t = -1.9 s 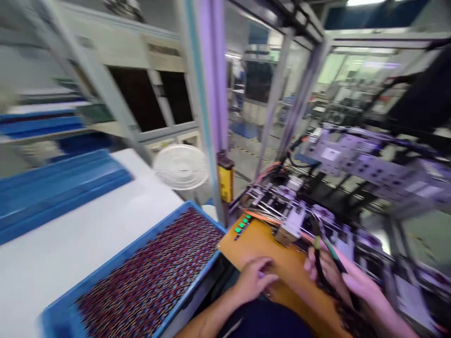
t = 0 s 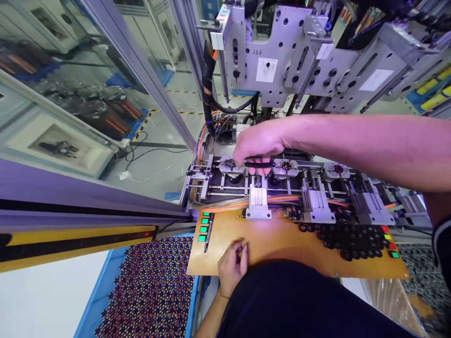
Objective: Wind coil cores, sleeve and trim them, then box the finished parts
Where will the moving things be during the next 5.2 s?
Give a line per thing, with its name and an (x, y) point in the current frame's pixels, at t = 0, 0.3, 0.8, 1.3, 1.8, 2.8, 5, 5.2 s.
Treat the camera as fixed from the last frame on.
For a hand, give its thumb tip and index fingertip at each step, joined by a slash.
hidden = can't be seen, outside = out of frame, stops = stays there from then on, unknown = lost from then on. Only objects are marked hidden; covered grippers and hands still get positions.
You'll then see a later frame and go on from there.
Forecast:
green-handled wire cutters: (252, 163) (280, 153) (319, 168) (319, 169) (314, 169) (396, 169) (426, 172) (387, 255)
right hand: (236, 166)/(241, 167) (274, 156)/(275, 162) (306, 173)/(310, 178) (303, 174)/(306, 176) (305, 172)/(307, 176) (369, 178)/(381, 176) (447, 188)/(416, 171) (411, 282)/(370, 245)

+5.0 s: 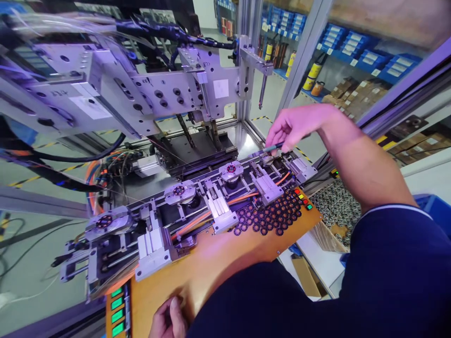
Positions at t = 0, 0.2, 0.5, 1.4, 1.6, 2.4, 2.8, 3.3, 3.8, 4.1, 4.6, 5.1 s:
green-handled wire cutters: (272, 148) (253, 240) (224, 258) (224, 253) stops
copper-wound coil core: (104, 222) (104, 222) (104, 222) (104, 222) (104, 222) (111, 218) (121, 214) (162, 303) (175, 295) stops
copper-wound coil core: (179, 191) (179, 191) (179, 191) (179, 191) (179, 191) (177, 189) (184, 185) (186, 231) (188, 284) stops
copper-wound coil core: (230, 169) (230, 169) (230, 169) (230, 169) (230, 169) (230, 169) (230, 169) (230, 169) (230, 169) (230, 169) (236, 166) (212, 228)
left hand: (176, 298)/(175, 295) (180, 295)/(181, 291) (219, 285)/(220, 275) (210, 297)/(214, 289) (178, 337)/(186, 333) (104, 233)/(98, 218) (114, 224)/(109, 211) (148, 332)/(148, 329) (180, 310)/(180, 301) (223, 197)/(222, 187) (236, 176)/(234, 169) (137, 317)/(140, 304)
right hand: (281, 156)/(269, 149) (271, 253)/(246, 235) (221, 265)/(218, 269) (247, 263)/(242, 257) (248, 268)/(240, 263) (178, 201)/(183, 199) (182, 196)/(187, 196) (198, 294)/(196, 297) (227, 260)/(222, 254) (271, 160)/(270, 156) (267, 158)/(268, 153) (269, 165)/(272, 163)

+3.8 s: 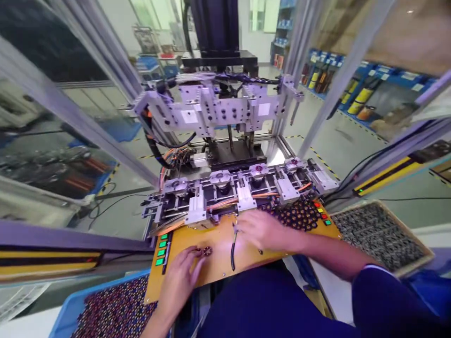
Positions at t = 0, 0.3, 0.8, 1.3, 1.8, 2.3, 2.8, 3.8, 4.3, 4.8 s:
copper-wound coil core: (259, 168) (259, 168) (260, 168) (234, 210) (203, 262) (199, 259) stops
bare black coil core: hidden hidden hidden hidden hidden hidden (230, 255) (175, 177) (177, 181) (175, 182)
left hand: (203, 255)/(202, 252) (248, 183)/(248, 177) (261, 175)/(260, 170) (187, 234)/(188, 230) (194, 271)/(196, 267) (202, 265)/(200, 256) (222, 268)/(222, 249) (214, 259)/(201, 241) (209, 253)/(204, 243) (209, 252)/(203, 242)
right hand: (242, 230)/(238, 227) (292, 166)/(292, 164) (289, 166)/(291, 162) (288, 168)/(291, 168) (213, 269)/(212, 268) (259, 230)/(256, 228) (234, 256)/(230, 256) (171, 182)/(171, 185) (174, 183)/(175, 185) (174, 182)/(176, 185)

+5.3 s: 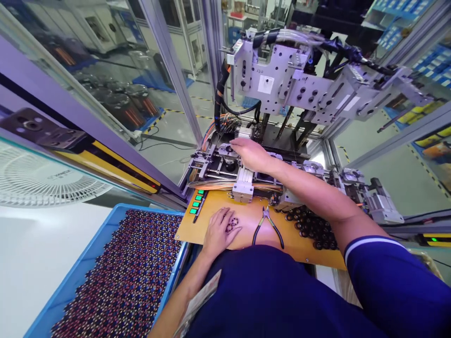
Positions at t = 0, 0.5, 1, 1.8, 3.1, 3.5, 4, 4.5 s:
bare black coil core: hidden (306, 223) (281, 227) (259, 222) (274, 157) stops
bare black coil core: hidden hidden hidden hidden hidden hidden (311, 232) (289, 231)
left hand: (240, 227)/(235, 212) (245, 226)/(240, 207) (260, 237)/(261, 223) (254, 230)/(257, 217) (223, 217)/(217, 212) (213, 221)/(217, 218) (251, 225)/(250, 222) (283, 240)/(288, 227)
right hand: (240, 153)/(229, 150) (306, 224)/(300, 219) (285, 231)/(280, 231) (263, 224)/(258, 225) (281, 163)/(272, 164) (310, 188)/(300, 178) (309, 235)/(304, 238) (291, 240)/(288, 235)

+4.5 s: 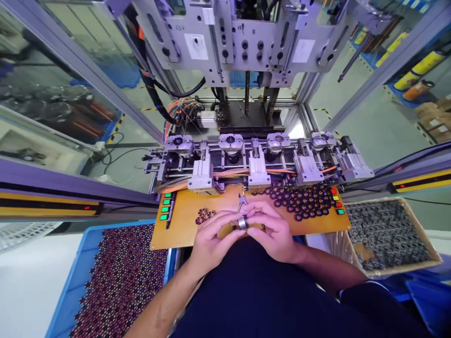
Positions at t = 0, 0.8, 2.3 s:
bare black coil core: (242, 223) (281, 134) (283, 137)
right hand: (247, 231)/(242, 227) (284, 136)/(281, 137) (299, 191)/(287, 183)

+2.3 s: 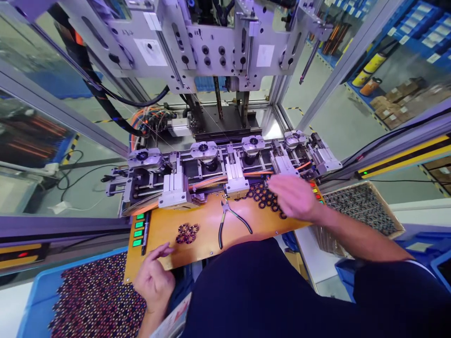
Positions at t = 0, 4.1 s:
left hand: (160, 254)/(166, 245) (177, 248)/(164, 239)
right hand: (277, 192)/(264, 186) (336, 181)/(330, 177)

